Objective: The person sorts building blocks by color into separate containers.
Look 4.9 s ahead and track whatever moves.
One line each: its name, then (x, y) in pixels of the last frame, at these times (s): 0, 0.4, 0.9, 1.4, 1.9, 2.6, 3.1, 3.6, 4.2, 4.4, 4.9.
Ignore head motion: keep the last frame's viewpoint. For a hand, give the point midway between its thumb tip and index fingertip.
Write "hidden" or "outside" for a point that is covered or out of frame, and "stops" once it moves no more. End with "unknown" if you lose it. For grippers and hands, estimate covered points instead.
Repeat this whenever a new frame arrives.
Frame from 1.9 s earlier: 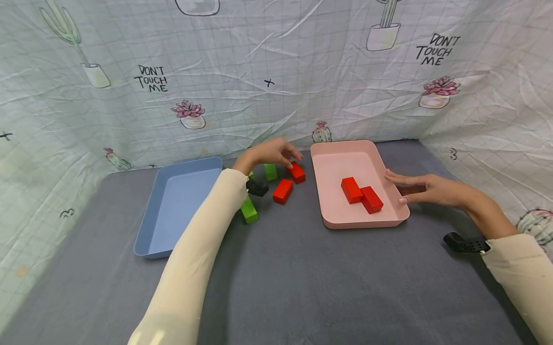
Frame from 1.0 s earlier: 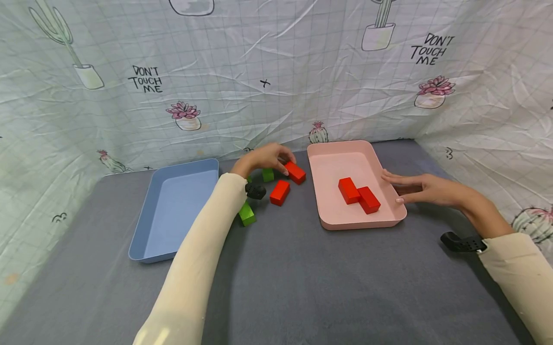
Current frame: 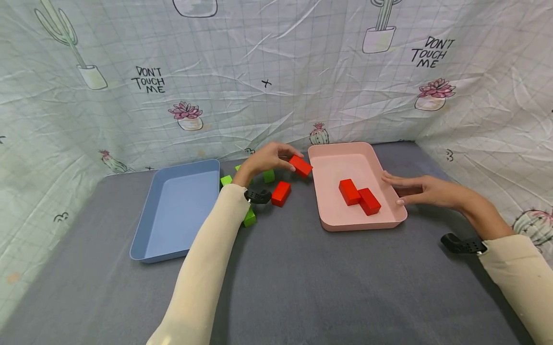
red block: (301, 166) (300, 165) (301, 164) (306, 167) (308, 169) (314, 172) (317, 174) (319, 176) (321, 180) (324, 181) (327, 182)
left hand: (296, 164) (297, 163) (297, 163) (301, 165) (304, 167) (309, 169) (312, 171) (314, 172) (318, 177) (321, 178) (325, 179)

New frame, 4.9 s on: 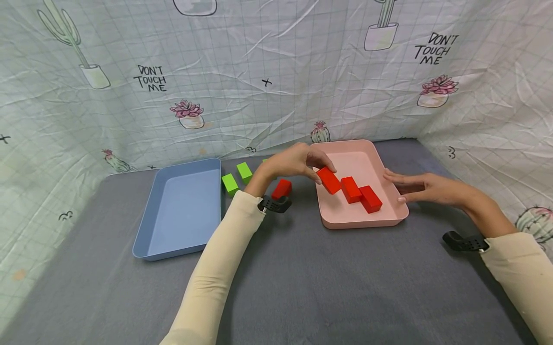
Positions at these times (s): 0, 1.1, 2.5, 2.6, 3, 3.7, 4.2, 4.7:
red block: (328, 180) (336, 185) (348, 200) (349, 202) (350, 203) (351, 198) (349, 201) (337, 194)
left hand: (326, 177) (334, 182) (345, 198) (346, 200) (347, 201) (348, 196) (348, 197) (335, 190)

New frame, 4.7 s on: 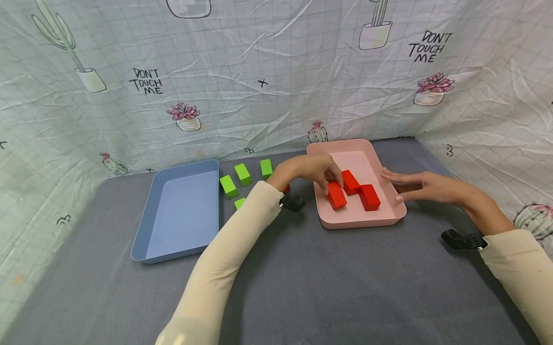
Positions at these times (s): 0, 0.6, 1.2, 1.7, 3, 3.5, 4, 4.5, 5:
red block: (286, 190) (286, 190) (286, 190) (286, 190) (279, 200) (281, 201) (283, 198) stops
left hand: (334, 191) (329, 182) (325, 175) (293, 173) (277, 195) (278, 198) (280, 195) (281, 196) (282, 192)

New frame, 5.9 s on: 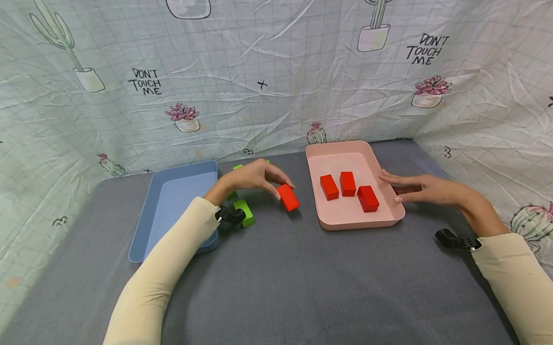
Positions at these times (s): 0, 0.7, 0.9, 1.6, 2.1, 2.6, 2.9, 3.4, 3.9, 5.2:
red block: (288, 197) (292, 198) (294, 198) (303, 199) (306, 197) (311, 199) (315, 199) (322, 198) (326, 193) (341, 193)
left hand: (284, 194) (288, 194) (289, 194) (298, 194) (302, 192) (307, 193) (311, 193) (317, 192) (321, 189) (338, 189)

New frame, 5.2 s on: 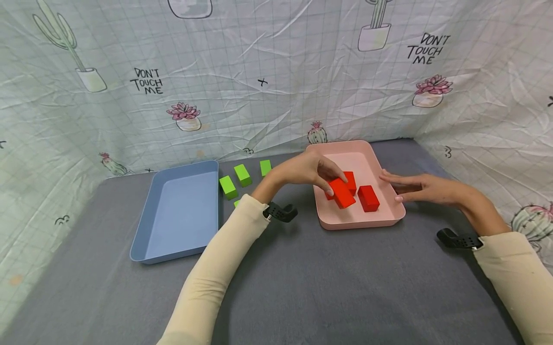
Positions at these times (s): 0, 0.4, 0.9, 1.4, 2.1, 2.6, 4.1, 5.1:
red block: (329, 194) (329, 194) (329, 194) (329, 194) (329, 194) (329, 194) (326, 188) (321, 183)
red block: (341, 193) (344, 193) (348, 196) (347, 198) (351, 198) (351, 203) (347, 200) (344, 203)
left hand: (337, 188) (340, 189) (344, 192) (343, 194) (342, 195) (345, 199) (344, 193) (277, 203)

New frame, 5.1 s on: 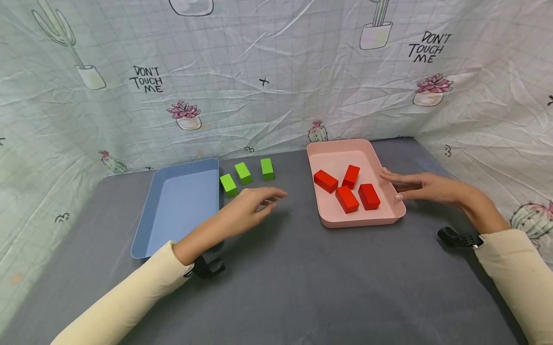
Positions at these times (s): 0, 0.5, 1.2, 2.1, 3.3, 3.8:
left hand: (279, 201) (248, 207) (213, 200) (180, 207) (148, 210) (141, 215)
right hand: (386, 187) (386, 186) (388, 187) (376, 190) (314, 211) (294, 205)

